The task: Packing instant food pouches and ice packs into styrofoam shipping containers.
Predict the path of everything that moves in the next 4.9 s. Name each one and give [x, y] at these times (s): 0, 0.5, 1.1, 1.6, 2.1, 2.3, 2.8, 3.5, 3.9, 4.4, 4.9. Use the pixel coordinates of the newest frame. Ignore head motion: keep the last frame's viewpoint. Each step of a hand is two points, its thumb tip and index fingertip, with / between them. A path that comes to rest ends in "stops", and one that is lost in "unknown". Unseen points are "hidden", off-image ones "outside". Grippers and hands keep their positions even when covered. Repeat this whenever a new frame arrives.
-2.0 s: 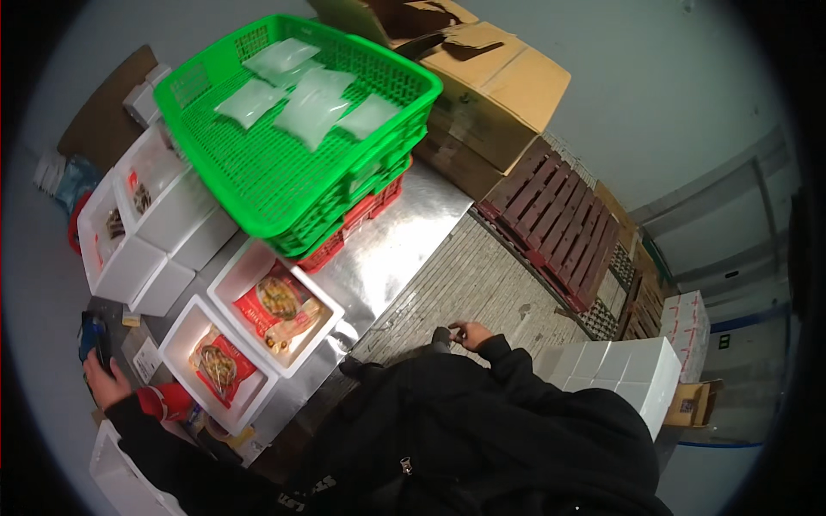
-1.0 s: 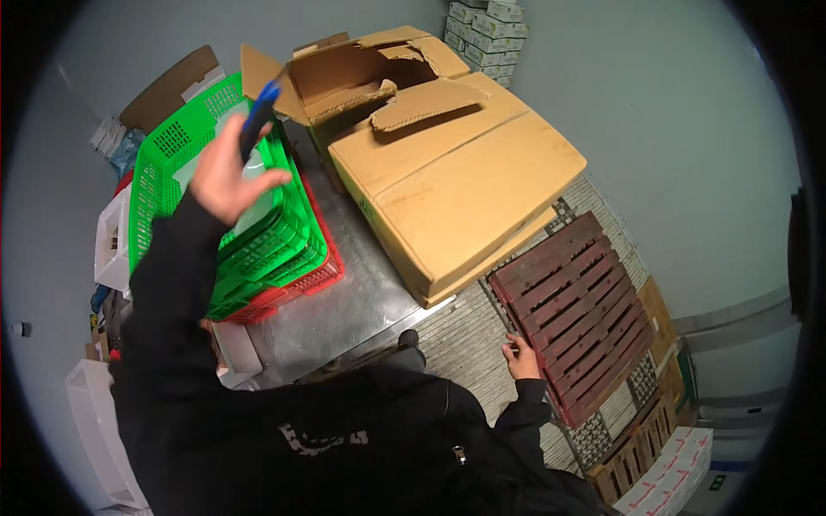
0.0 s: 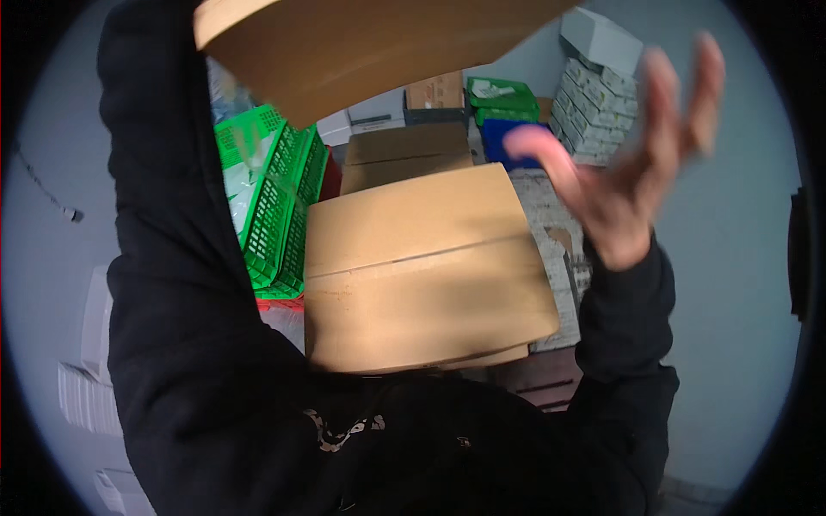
blue and black utility knife: hidden hidden [254, 354] [266, 328] [280, 352] [284, 373] [282, 361] [284, 338] hidden hidden hidden
torn open cardboard box: [392, 43] outside hidden hidden hidden hidden hidden [385, 113] stops
cardboard box printed flat shrimp cakes: [426, 268] [426, 268] [426, 268] [441, 284] [422, 290] [418, 284] [415, 284] [433, 288] [388, 322] [380, 328] [383, 356]
right hand: [546, 113]/[631, 63] [381, 15]/outside [510, 248]/[507, 212] [563, 278]/[578, 265] [538, 279]/[554, 261] [531, 280]/[543, 264] [530, 286]/[534, 275] [587, 254]/[562, 240] [488, 184]/[467, 187] [503, 218]/[489, 219] [468, 180]/[472, 180]

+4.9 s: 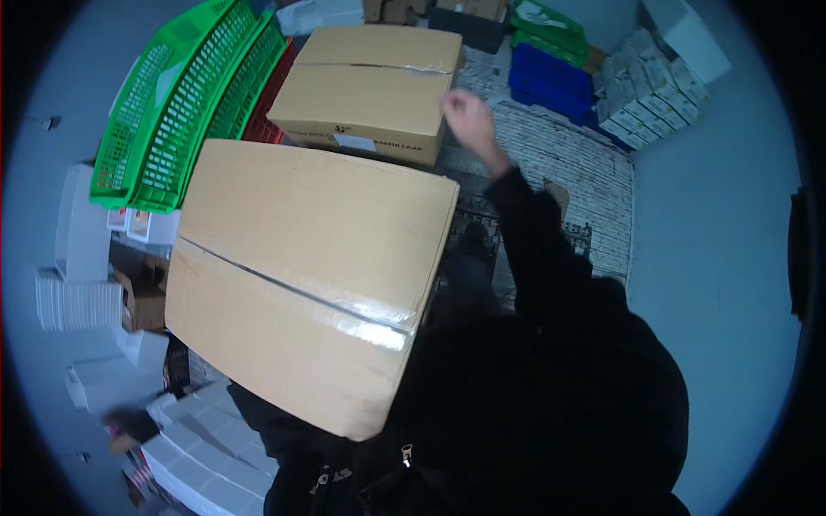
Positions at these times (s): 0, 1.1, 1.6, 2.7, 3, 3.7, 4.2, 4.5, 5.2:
blue and black utility knife: hidden [281, 471] [291, 499] outside outside [263, 430] [253, 312] [277, 164] [267, 372]
cardboard box printed flat shrimp cakes: [307, 277] [274, 316] [265, 307] [265, 415] [267, 390] [311, 272] [362, 152] [347, 53] [349, 68]
cardboard box with slit tape: [368, 90] [369, 79] [345, 147] stops
left hand: [209, 379]/[214, 367] [294, 447]/[296, 475] [302, 472]/[307, 492] outside outside [272, 405]/[286, 397] [323, 232]/[339, 227] [306, 133]/[321, 128] [271, 353]/[274, 362]
right hand: [429, 105]/[438, 105] [382, 133]/[371, 112] [406, 160]/[388, 131] [433, 252]/[400, 235] [432, 242]/[399, 229] [332, 197]/[303, 184] [415, 133]/[397, 129] [428, 81]/[417, 78] [469, 154]/[468, 148]

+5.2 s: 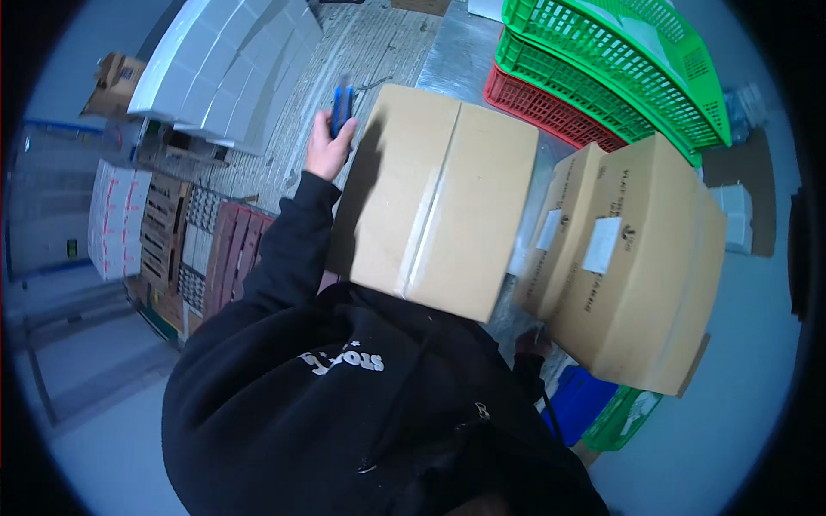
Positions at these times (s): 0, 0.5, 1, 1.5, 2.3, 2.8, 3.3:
blue and black utility knife: [342, 110] [495, 112] [478, 101] [411, 77] [458, 316] [445, 323] [497, 225]
cardboard box printed tapioca dumplings: [439, 200] [430, 178] [432, 176] [438, 184] [426, 201] [442, 199] [422, 202]
left hand: [362, 118]/[352, 118] [476, 102]/[492, 103] [476, 94]/[475, 99] [417, 70]/[430, 84] [456, 313]/[452, 321] [441, 325]/[437, 319] [484, 219]/[500, 227]
right hand: [528, 334]/[534, 333] [471, 339]/[486, 355] [458, 298]/[477, 327] [441, 293]/[460, 324] [404, 283]/[388, 289] [402, 280]/[395, 283] [319, 284]/[326, 255]

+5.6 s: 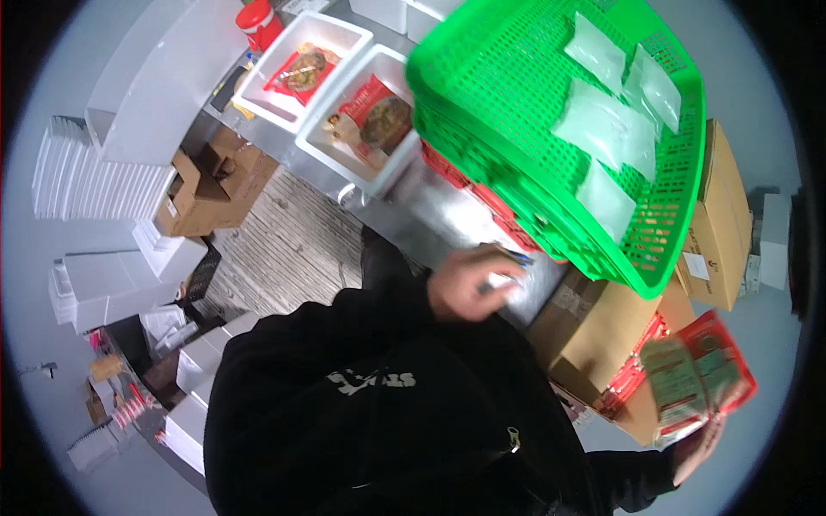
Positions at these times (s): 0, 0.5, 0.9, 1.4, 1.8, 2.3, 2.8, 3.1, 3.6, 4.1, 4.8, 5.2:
red instant food pouch: [697, 374] [358, 57] [376, 108] stops
red instant food pouch: [703, 365] [271, 6] [306, 76] [326, 80] [303, 49] stops
translucent ice pack: [595, 52] [595, 52] [595, 52] [617, 78] outside [374, 37] [415, 91] [414, 83] [409, 66] stops
translucent ice pack: [590, 123] [590, 123] [590, 123] [590, 123] [590, 123] [590, 123] [608, 119] outside [359, 148] [360, 136] [360, 136] hidden
translucent ice pack: [604, 200] [604, 200] [604, 200] [604, 200] [604, 200] [604, 200] [604, 200] [609, 214] [615, 230] [711, 200] [717, 297] [337, 125]
translucent ice pack: [634, 139] [634, 139] [634, 139] [634, 139] [634, 139] [634, 139] [634, 139] [634, 139] [634, 139] [634, 139] [612, 12] [380, 13]
left hand: [511, 294]/[517, 270] [280, 64]/[287, 58] [280, 85]/[285, 86] [314, 90]/[309, 95] [342, 42]/[329, 16] [362, 65]/[384, 28] [406, 94]/[418, 88] [322, 2]/outside [346, 159]/[371, 141] [537, 53]/[551, 36] [601, 38]/[705, 21] [338, 27]/[422, 4]
right hand: [713, 418]/[716, 405] [423, 76]/[480, 23] [598, 58]/[637, 61] [600, 73]/[640, 72] outside [614, 98]/[657, 116] [594, 121]/[632, 128] outside [593, 219]/[613, 198] [710, 181]/[726, 199] [705, 372]/[763, 278] [330, 161]/[361, 91]

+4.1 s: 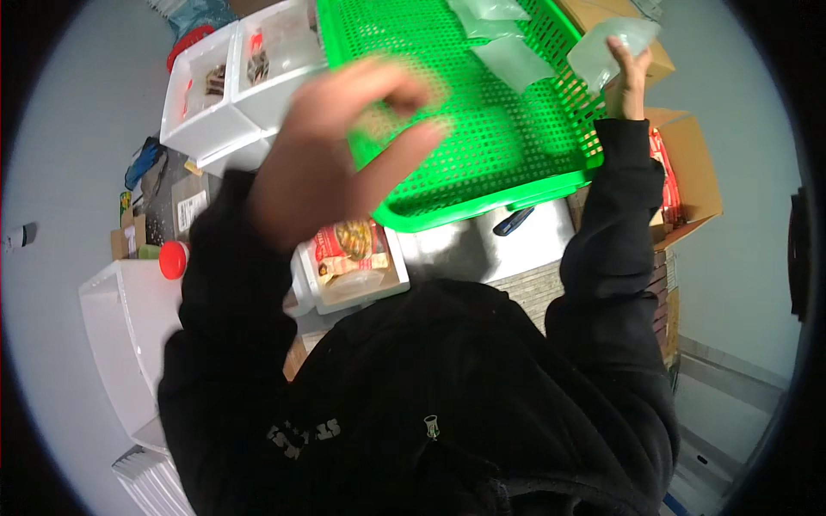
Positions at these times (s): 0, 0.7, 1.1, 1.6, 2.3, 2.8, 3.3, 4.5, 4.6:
translucent ice pack: [610, 49] [685, 149] [336, 284] [362, 258] stops
translucent ice pack: [514, 62] [428, 18] [267, 180] [349, 222] [341, 213] stops
translucent ice pack: [497, 8] [497, 8] [497, 8] [497, 8] outside [193, 208] [244, 221] stops
translucent ice pack: [488, 26] [488, 26] [488, 26] [488, 26] [488, 26] [517, 14] [481, 19] [283, 294] [289, 292]
left hand: [434, 135]/[425, 105] [445, 47]/outside [251, 221]/[283, 142] [327, 226]/[364, 207] [218, 252]/[216, 211] [176, 223]/[177, 192] [254, 227]/[257, 206] [278, 298]/[273, 277] [283, 302]/[279, 285]
right hand: [598, 39]/[615, 29] [719, 211]/[709, 100] [359, 309]/[322, 246] [442, 300]/[443, 250] outside outside outside/[479, 9] [400, 255]/[375, 237] [427, 259]/[390, 234]

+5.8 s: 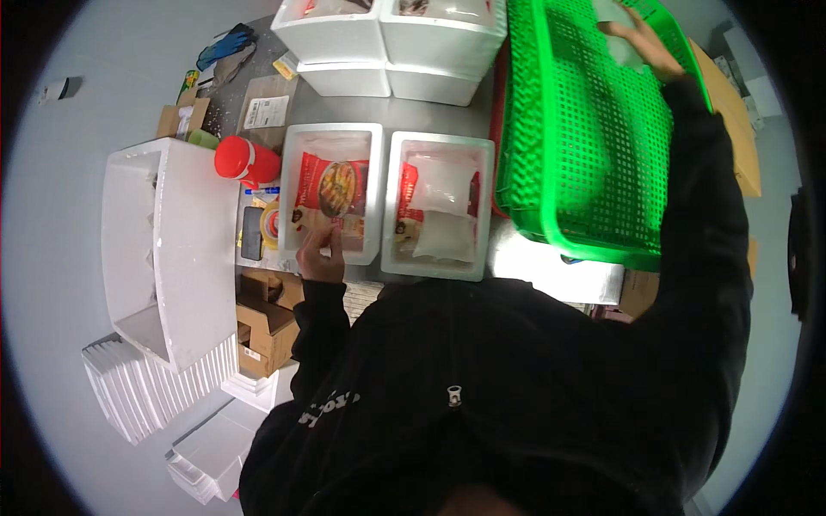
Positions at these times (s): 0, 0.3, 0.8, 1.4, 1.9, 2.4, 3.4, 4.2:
translucent ice pack: [619, 32] [498, 164] [351, 153] [353, 153] [352, 158] [336, 171] hidden hidden
green plastic basket: [613, 129] [613, 129] [613, 129] [613, 129] [613, 129] [613, 129] [665, 326] outside
left hand: [336, 230]/[333, 228] [294, 206]/[297, 204] [255, 233]/[260, 229] [252, 239]/[257, 236] [261, 239]/[266, 237] [291, 223]/[298, 221] [534, 247]/[590, 244] outside
right hand: [609, 29]/outside [456, 275]/[500, 69] [323, 168]/[357, 135] [331, 159]/[374, 131] [328, 164]/[371, 139] [451, 196]/[494, 161] [553, 513]/[615, 498] outside

